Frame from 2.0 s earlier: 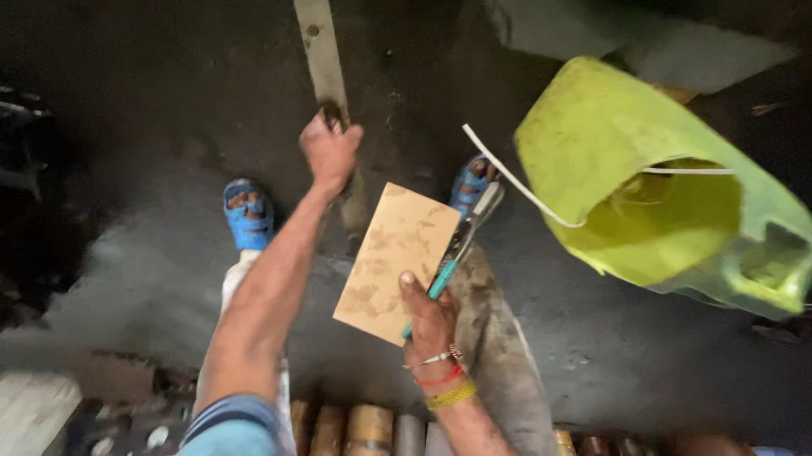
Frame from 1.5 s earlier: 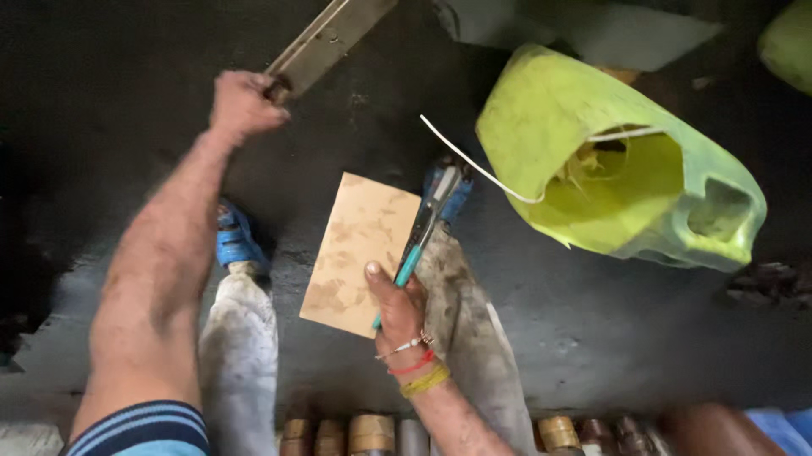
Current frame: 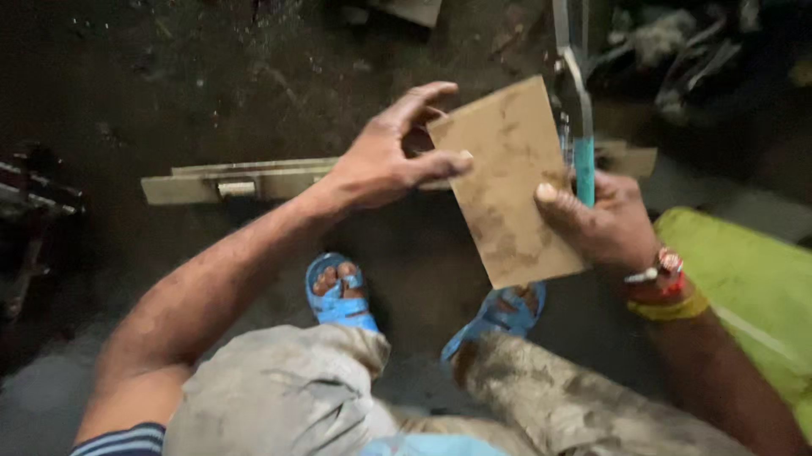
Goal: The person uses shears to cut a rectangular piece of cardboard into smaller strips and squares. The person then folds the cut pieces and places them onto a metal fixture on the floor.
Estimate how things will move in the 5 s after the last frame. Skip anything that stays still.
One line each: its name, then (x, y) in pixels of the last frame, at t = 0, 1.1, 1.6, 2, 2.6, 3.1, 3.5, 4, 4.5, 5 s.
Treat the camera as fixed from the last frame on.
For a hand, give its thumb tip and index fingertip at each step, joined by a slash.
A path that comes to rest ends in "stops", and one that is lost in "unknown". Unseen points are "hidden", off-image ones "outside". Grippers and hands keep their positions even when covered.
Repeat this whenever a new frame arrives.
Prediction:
teal-handled shears: (579, 127) (527, 134) (509, 131) (504, 139) (471, 230) (465, 234) stops
stained rectangular cardboard sheet: (510, 184) (399, 141) (388, 153) (397, 165) (379, 138) (388, 136) (388, 134) (389, 134) (394, 137) (394, 139)
left hand: (457, 169)/(445, 93) (342, 160)/(335, 138) (413, 212)/(411, 107) (436, 211)/(417, 112) (437, 179)/(407, 82) (438, 181)/(412, 85) (442, 172)/(419, 82) (446, 176)/(422, 80) (449, 180)/(428, 83) (448, 183)/(430, 84)
right hand: (540, 194)/(537, 190) (496, 195)/(486, 173) (470, 173)/(462, 181) (473, 194)/(469, 196) (476, 299)/(461, 284) (457, 309)/(449, 284) (471, 308)/(454, 282) (466, 311)/(447, 294) (465, 317)/(451, 273) (466, 316)/(445, 295)

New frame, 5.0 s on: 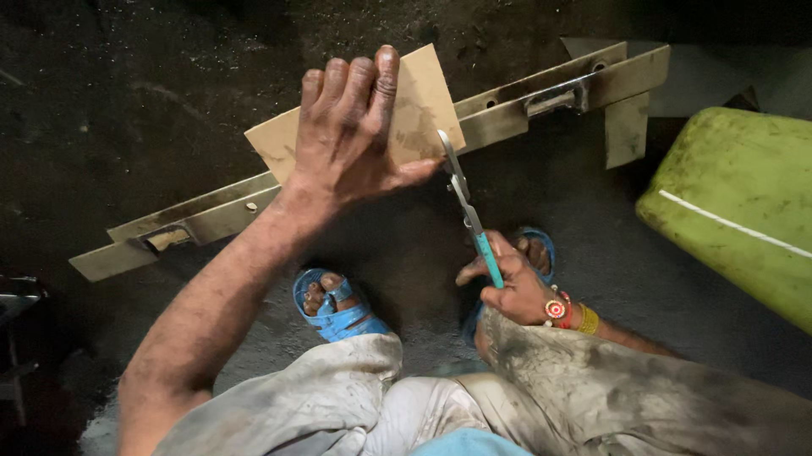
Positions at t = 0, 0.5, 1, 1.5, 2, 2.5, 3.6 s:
teal-handled shears: (469, 210) (467, 210) (466, 207) (465, 197) (462, 191) (464, 193) (513, 243)
stained rectangular cardboard sheet: (357, 133) (360, 138) (367, 145) (372, 150) (367, 150) (371, 157) (375, 124)
left hand: (437, 168)/(382, 47) (442, 169)/(383, 53) (444, 182)/(392, 57) (446, 189)/(384, 58) (446, 191)/(384, 63) (448, 195)/(386, 71) (416, 167)/(386, 45)
right hand: (491, 298)/(463, 281) (477, 283)/(476, 282) (479, 286)/(472, 280) (486, 278)/(480, 271) (483, 264)/(482, 265) (484, 271)/(482, 269) (527, 314)/(515, 284)

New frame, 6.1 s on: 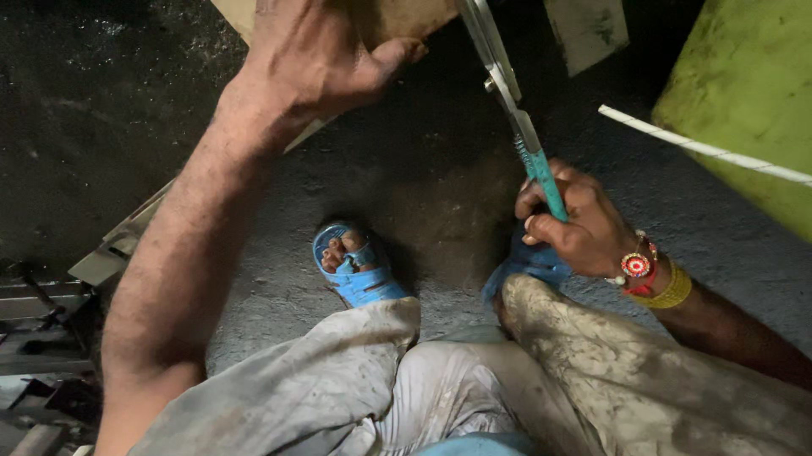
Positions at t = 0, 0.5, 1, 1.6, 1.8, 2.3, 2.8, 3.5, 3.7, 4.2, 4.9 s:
teal-handled shears: (516, 114) (515, 107) (479, 214) (483, 207) (482, 207) (497, 180) (470, 148) (459, 145) (459, 149) (467, 144) (474, 134)
stained rectangular cardboard sheet: hidden hidden outside outside outside outside (300, 27) (315, 47) (311, 45) (323, 41) (361, 51)
right hand: (535, 222)/(526, 218) (535, 216)/(526, 211) (526, 276)/(517, 263) (524, 283)/(503, 265) (526, 283)/(503, 263) (523, 274)/(506, 250) (499, 253)/(478, 224) (495, 252)/(478, 240) (492, 249)/(482, 238) (500, 234)/(491, 229) (505, 227)/(495, 217)

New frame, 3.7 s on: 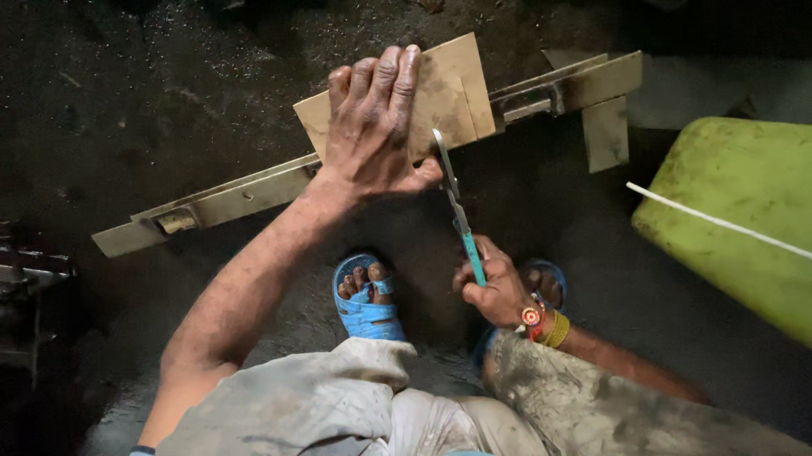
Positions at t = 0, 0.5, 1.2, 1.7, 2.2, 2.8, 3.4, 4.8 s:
teal-handled shears: (458, 210) (464, 209) (471, 203) (476, 197) (471, 196) (473, 191) (484, 207) (479, 208)
stained rectangular cardboard sheet: (395, 105) (405, 105) (421, 119) (426, 129) (424, 135) (427, 136) (419, 105) (424, 118)
left hand: (442, 158)/(405, 48) (443, 163)/(401, 41) (445, 176)/(401, 62) (447, 183)/(410, 75) (448, 188)/(408, 78) (454, 194)/(406, 70) (443, 163)/(386, 50) (449, 164)/(396, 62)
right hand: (468, 294)/(461, 284) (476, 284)/(469, 278) (480, 279)/(474, 270) (484, 276)/(484, 265) (479, 271)/(478, 264) (486, 266)/(483, 258) (503, 293)/(483, 246) (494, 297)/(483, 291)

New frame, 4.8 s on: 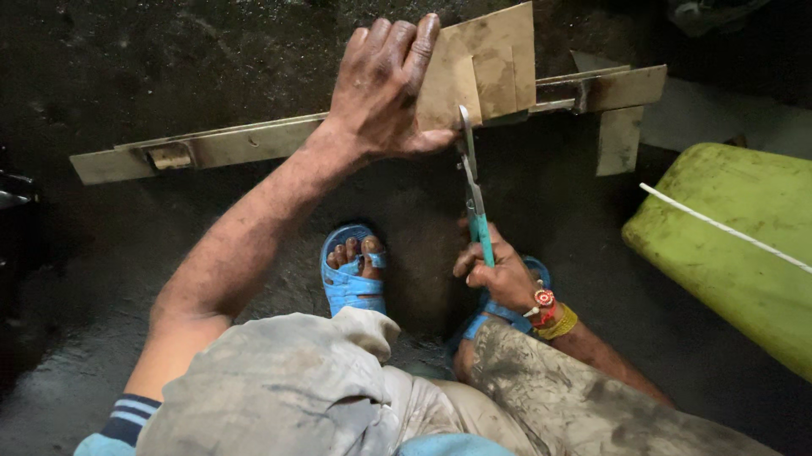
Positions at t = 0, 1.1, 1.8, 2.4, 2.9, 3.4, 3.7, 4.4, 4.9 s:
teal-handled shears: (475, 190) (474, 191) (473, 192) (470, 181) (466, 182) (466, 176) (474, 163) (473, 185) (466, 183)
stained rectangular cardboard sheet: (441, 80) (442, 72) (441, 73) (445, 84) (446, 96) (448, 101) (465, 105) (375, 65) (395, 74)
left hand: (456, 134)/(425, 13) (444, 139)/(424, 12) (453, 138)/(424, 13) (451, 165)/(434, 23) (456, 168)/(433, 35) (460, 171)/(432, 36) (477, 176)/(441, 14) (412, 133)/outside (433, 126)/(391, 8)
right hand: (474, 279)/(464, 273) (472, 285)/(454, 254) (474, 269)/(470, 262) (473, 268)/(466, 260) (469, 254)/(464, 230) (475, 250)/(474, 249) (480, 239)/(480, 226) (492, 268)/(488, 254) (471, 273)/(460, 264)

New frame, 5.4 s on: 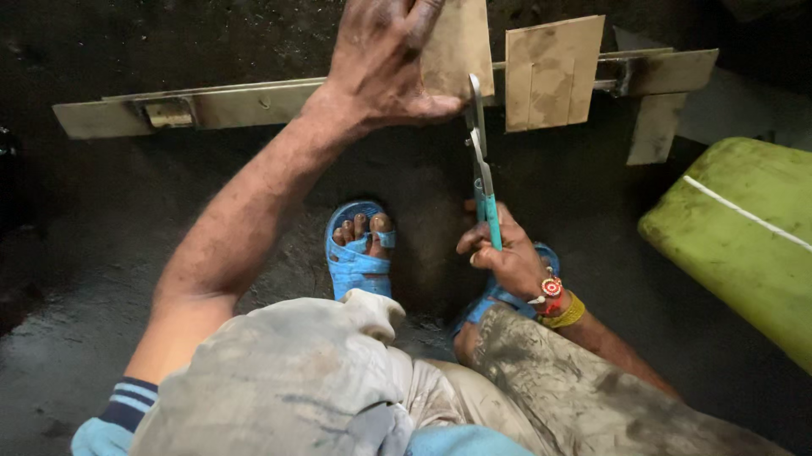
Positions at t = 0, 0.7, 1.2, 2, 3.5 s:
teal-handled shears: (482, 165) (478, 168) (477, 171) (478, 152) (505, 174)
stained rectangular cardboard sheet: (429, 53) (430, 44) (431, 44) (440, 66) (355, 22)
left hand: (454, 104)/outside (456, 103)/outside (467, 114)/outside (474, 141)/outside (366, 90)/outside
right hand: (478, 261)/(465, 250) (475, 257)/(466, 251) (471, 248)/(469, 242) (478, 236)/(475, 232) (517, 273)/(502, 253)

